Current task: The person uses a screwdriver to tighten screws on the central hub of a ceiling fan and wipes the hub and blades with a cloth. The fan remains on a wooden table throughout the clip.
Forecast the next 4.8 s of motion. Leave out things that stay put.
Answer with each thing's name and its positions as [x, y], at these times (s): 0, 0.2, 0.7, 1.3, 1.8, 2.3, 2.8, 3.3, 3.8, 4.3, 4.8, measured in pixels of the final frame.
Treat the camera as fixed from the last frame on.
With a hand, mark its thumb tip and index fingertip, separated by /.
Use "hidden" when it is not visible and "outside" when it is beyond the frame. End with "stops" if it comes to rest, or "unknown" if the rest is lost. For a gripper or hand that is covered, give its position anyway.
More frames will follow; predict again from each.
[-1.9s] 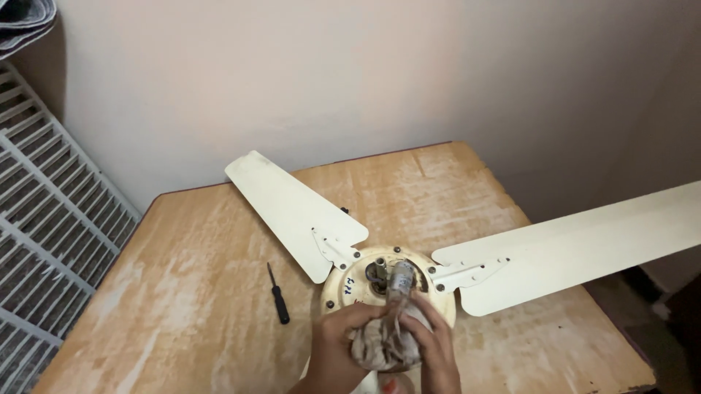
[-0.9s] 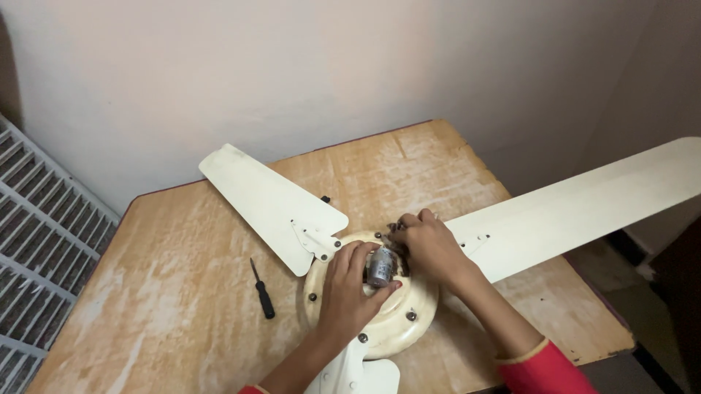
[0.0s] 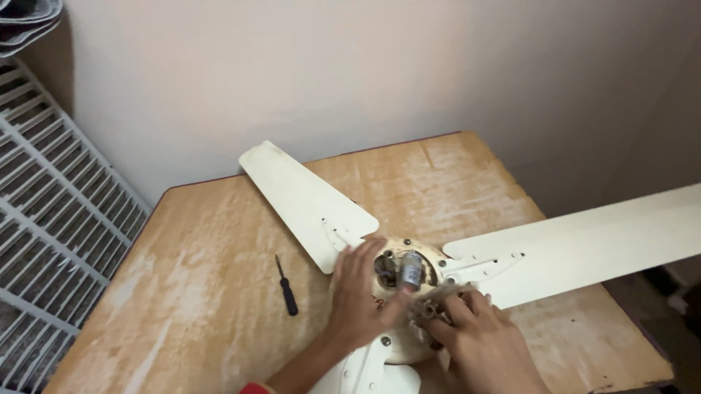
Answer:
crumpled grey-brown cloth: [434, 305] [367, 329] [258, 265] [268, 247] stops
black-handled screwdriver: [286, 287] [276, 290] [255, 298] [252, 266] [451, 242] [428, 256] [467, 288] [459, 294] [445, 284] [465, 285] [455, 300]
silver cylindrical fan capacitor: [411, 270] [411, 270] [411, 270] [411, 270] [410, 268] [409, 254] [401, 248] [404, 249] [403, 252] [400, 249] [392, 246]
left hand: [405, 289]/[383, 242] [315, 273]/[302, 260] [262, 299]/[254, 304] [277, 323]/[273, 305] [378, 262]/[386, 238] [379, 253]/[390, 241] [389, 255]/[390, 243] [384, 253]/[392, 240] [387, 255]/[394, 244] [387, 255]/[390, 243] [387, 255]/[389, 246]
right hand: [447, 359]/[426, 317] [405, 353]/[382, 299] [254, 274]/[262, 242] [249, 288]/[249, 283] [422, 266]/[429, 247] [422, 275]/[425, 247] [470, 308]/[466, 269] [461, 301]/[451, 278] [449, 293]/[442, 274] [467, 292]/[465, 276] [455, 309]/[455, 289]

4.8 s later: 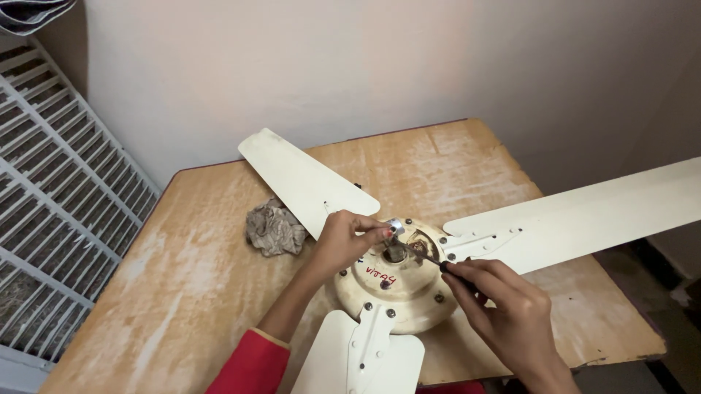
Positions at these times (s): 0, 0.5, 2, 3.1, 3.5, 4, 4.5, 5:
black-handled screwdriver: [450, 270] [431, 262] [447, 240] [453, 243] [467, 222] [414, 220] [406, 214] [444, 206]
silver cylindrical fan capacitor: [393, 227] [391, 227] [382, 233] [380, 232] [384, 231] [385, 232] [385, 233] [378, 231]
right hand: [452, 280]/[452, 261] [438, 282]/[434, 266] [448, 240]/[448, 238] [456, 254]/[454, 236] [478, 233]/[477, 209] [408, 241]/[407, 230] [409, 237]/[407, 231] [441, 217]/[445, 198]

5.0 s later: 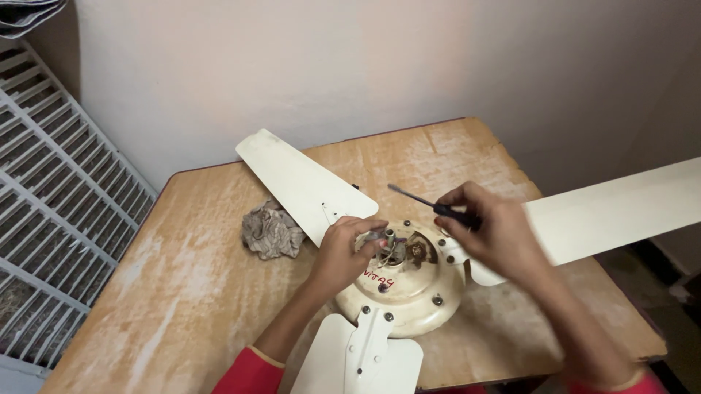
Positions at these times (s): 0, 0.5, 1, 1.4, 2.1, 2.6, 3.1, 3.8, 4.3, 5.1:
black-handled screwdriver: [442, 209] [416, 191] [397, 199] [389, 202] [387, 203] [389, 205] [391, 205] [480, 223] [443, 282] [436, 289]
silver cylindrical fan capacitor: [376, 234] [371, 240] [371, 238] [372, 237] [395, 231] [401, 234] [402, 237] [407, 233] [410, 236] [400, 230]
left hand: [382, 242]/[385, 219] [390, 246]/[388, 227] [386, 248]/[384, 227] [381, 245]/[386, 229] [389, 237]/[390, 223] [385, 240]/[389, 224] [389, 251]/[388, 234] [389, 234]/[389, 222] [389, 234]/[393, 224] [387, 241]/[390, 229]
right hand: [439, 220]/[443, 200] [416, 192]/[422, 164] [396, 197]/[400, 177] [381, 197]/[397, 184] [400, 190]/[383, 183] [392, 188]/[396, 179] [396, 188]/[395, 186] [526, 220]/[524, 216] [464, 310]/[472, 301] [453, 321]/[468, 312]

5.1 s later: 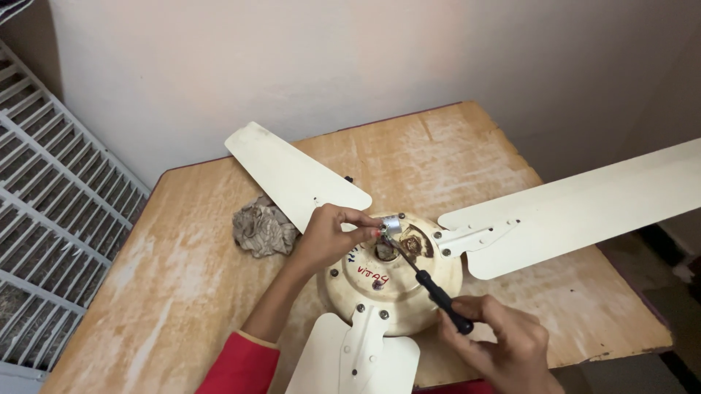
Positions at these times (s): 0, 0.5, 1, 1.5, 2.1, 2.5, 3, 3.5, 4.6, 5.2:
black-handled screwdriver: [428, 283] [437, 281] [432, 273] [429, 288] [420, 289] [415, 291] [425, 277] [321, 278] [271, 290] [271, 290]
silver cylindrical fan capacitor: [391, 224] [389, 222] [390, 223] [388, 223] [388, 224] [386, 224] [375, 230] stops
left hand: [378, 235]/[382, 222] [378, 244]/[381, 223] [381, 244]/[379, 224] [373, 244]/[385, 217] [378, 240]/[387, 215] [379, 242]/[384, 218] [379, 246]/[376, 218] [303, 252]/[321, 255] [285, 256]/[280, 250] [374, 250]/[371, 246]
right hand: [446, 316]/[461, 307] [460, 314]/[474, 302] [455, 303]/[465, 290] [446, 321]/[462, 310] [431, 323]/[448, 312] [424, 326]/[441, 314] [442, 308]/[463, 301] [332, 314]/[340, 291] [373, 273]/[367, 260] [398, 244]/[399, 234]

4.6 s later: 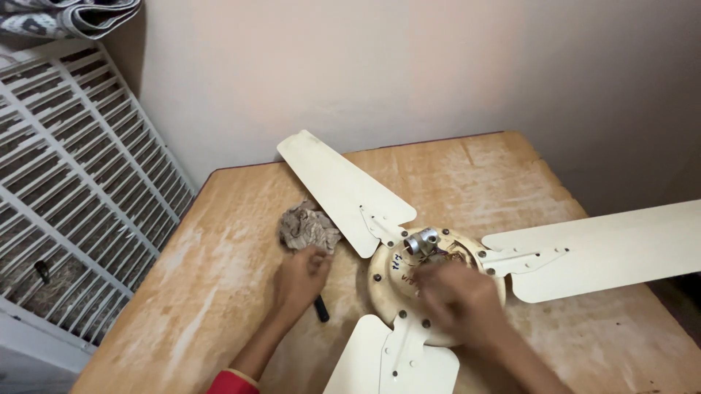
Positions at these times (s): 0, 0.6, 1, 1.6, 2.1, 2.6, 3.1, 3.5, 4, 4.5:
left hand: [331, 260]/[325, 255] [423, 263]/[419, 258] [422, 260]/[418, 259] [400, 252]/[394, 238] [413, 256]/[406, 243] [414, 253]/[412, 243] [411, 245]/[411, 236] stops
right hand: [424, 284]/[419, 271] [447, 259]/[448, 250] [443, 260]/[444, 252] [458, 231]/[452, 226] [443, 247]/[428, 234] [444, 245]/[437, 233] [442, 245]/[434, 237] [443, 244]/[435, 235] [444, 245]/[433, 236] [446, 239]/[433, 224]

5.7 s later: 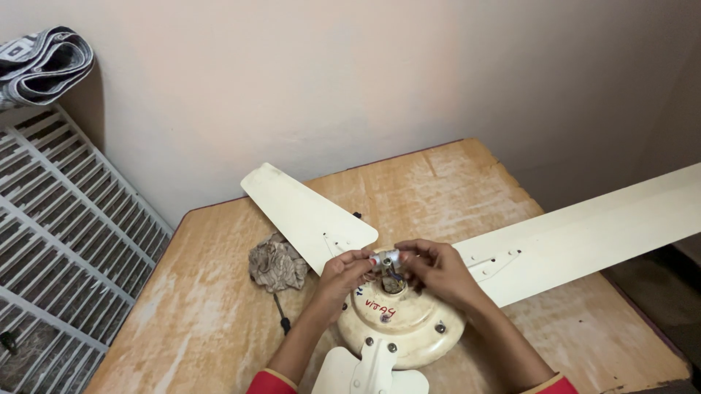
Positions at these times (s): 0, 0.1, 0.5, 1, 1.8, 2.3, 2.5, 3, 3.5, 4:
left hand: [372, 262]/[376, 255] [374, 263]/[377, 256] [377, 268]/[380, 256] [378, 267]/[381, 256] [382, 261]/[389, 259] [377, 263]/[382, 258] [376, 264]/[381, 255] [365, 265]/[375, 255] [369, 266]/[378, 258] [376, 265]/[389, 254]
right hand: [403, 257]/[394, 251] [412, 255]/[402, 241] [411, 265]/[404, 242] [409, 265]/[402, 244] [400, 259]/[394, 258] [421, 259]/[414, 252] [413, 274]/[409, 264] [406, 272]/[407, 251] [400, 273]/[398, 252] [408, 270]/[407, 260]

